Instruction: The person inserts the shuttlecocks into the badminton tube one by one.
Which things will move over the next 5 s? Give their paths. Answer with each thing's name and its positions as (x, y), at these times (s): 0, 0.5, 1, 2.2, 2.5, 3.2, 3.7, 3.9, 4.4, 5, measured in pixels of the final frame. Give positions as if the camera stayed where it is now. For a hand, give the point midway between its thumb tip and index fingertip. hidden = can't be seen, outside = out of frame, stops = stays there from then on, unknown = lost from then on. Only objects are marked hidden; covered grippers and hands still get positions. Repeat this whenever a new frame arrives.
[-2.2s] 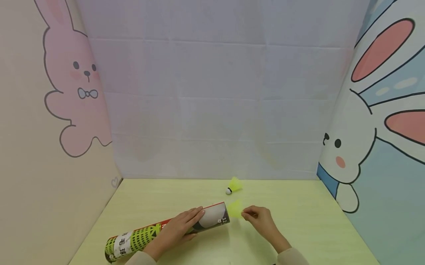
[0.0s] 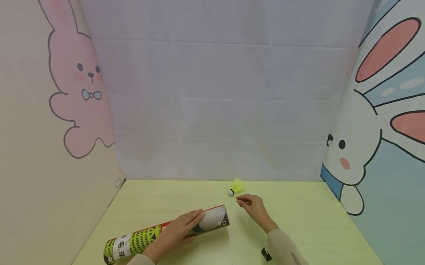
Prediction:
yellow shuttlecock: (236, 188) (236, 188) (234, 188) (237, 195) (239, 196) (237, 204) (233, 209) (232, 210) (233, 210) hidden
right hand: (235, 200) (242, 188) (240, 189) (244, 199) (247, 200) (245, 209) (238, 215) (235, 215) (235, 216) (231, 218)

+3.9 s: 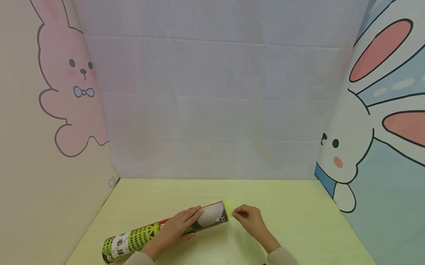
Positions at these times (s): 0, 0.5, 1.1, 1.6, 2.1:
left hand: (198, 223) (200, 222) (201, 224) (201, 223) (197, 214)
right hand: (231, 214) (231, 214) (227, 217) (233, 214) (248, 217)

